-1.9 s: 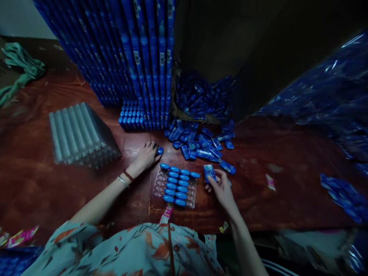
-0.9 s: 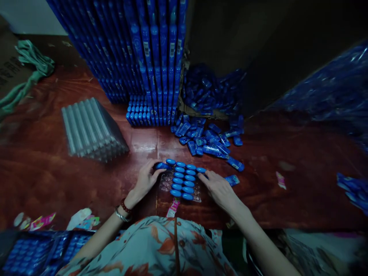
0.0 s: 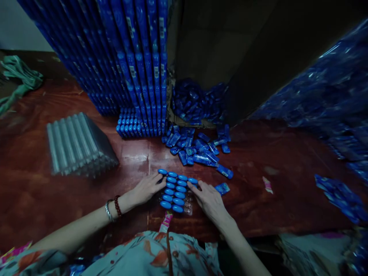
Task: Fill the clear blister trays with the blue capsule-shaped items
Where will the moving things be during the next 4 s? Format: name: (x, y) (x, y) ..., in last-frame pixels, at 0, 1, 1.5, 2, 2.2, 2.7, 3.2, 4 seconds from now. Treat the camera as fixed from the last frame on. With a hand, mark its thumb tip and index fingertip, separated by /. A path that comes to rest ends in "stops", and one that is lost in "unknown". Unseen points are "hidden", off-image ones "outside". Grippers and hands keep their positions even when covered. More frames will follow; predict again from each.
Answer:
blue capsule-shaped item: (162, 178) (155, 183) stops
blue capsule-shaped item: hidden (142, 168) (151, 188) (157, 184) (156, 185) stops
blue capsule-shaped item: hidden (206, 197) (188, 194) stops
blue capsule-shaped item: hidden hidden hidden hidden hidden (167, 147) (138, 191) (156, 192)
blue capsule-shaped item: hidden hidden hidden hidden hidden (183, 158) (192, 198) (187, 196)
left hand: (159, 186)/(166, 183) (142, 170)/(142, 163) (148, 192)/(151, 185) (157, 195)/(159, 194) (155, 185)/(161, 180) (168, 150)/(166, 143) (134, 193)/(132, 184) (150, 203)/(162, 197)
right hand: (196, 190)/(187, 183) (210, 199)/(210, 195) (197, 197)/(193, 190) (190, 197)/(182, 189) (196, 189)/(190, 179) (184, 161)/(183, 152) (199, 203)/(196, 198) (194, 198)/(185, 185)

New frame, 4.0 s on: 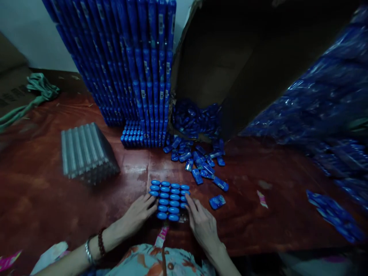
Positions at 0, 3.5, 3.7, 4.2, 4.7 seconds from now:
blue capsule-shaped item: hidden hidden (187, 154) (146, 168) (142, 222)
blue capsule-shaped item: hidden (205, 181) (197, 183) (203, 175) (195, 220)
left hand: (148, 210)/(160, 205) (180, 161)/(182, 157) (185, 161)/(189, 158) (146, 172)/(148, 165) (138, 225)/(138, 213)
right hand: (190, 207)/(182, 193) (203, 185)/(201, 177) (202, 188)/(196, 176) (200, 181)/(199, 173) (197, 217)/(200, 208)

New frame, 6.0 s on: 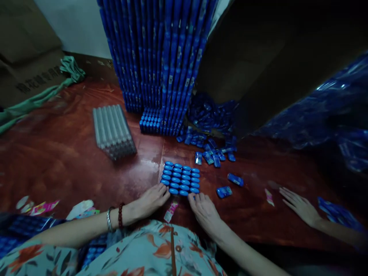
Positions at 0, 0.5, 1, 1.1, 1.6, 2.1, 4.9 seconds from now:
clear blister tray: (181, 180) (183, 175) (160, 146) (152, 128) (149, 115) (148, 111) (149, 112)

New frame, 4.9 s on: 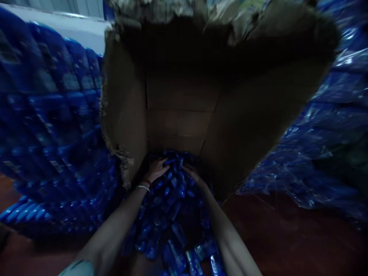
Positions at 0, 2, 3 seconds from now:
heap of blue capsule-shaped items: (174, 188) (166, 203) (166, 206)
left hand: (168, 165)/(168, 159) (164, 171)/(164, 165) (157, 175)/(160, 168)

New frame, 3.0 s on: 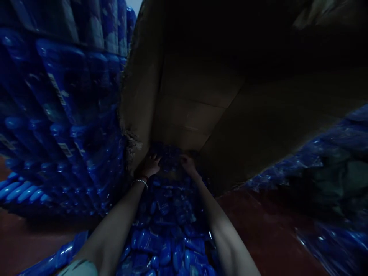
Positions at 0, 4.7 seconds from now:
heap of blue capsule-shaped items: (170, 195) (164, 249)
right hand: (180, 159)/(177, 156) outside

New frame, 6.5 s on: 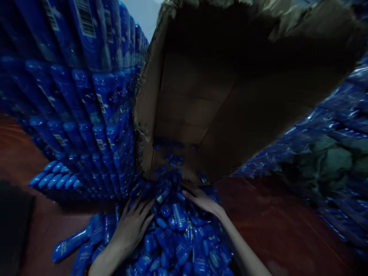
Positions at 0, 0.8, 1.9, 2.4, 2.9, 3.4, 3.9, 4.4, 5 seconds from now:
heap of blue capsule-shaped items: (173, 226) (164, 265) stops
left hand: (151, 215)/(156, 201) outside outside outside outside outside outside outside outside
right hand: (183, 191)/(179, 181) outside outside outside outside outside outside outside outside

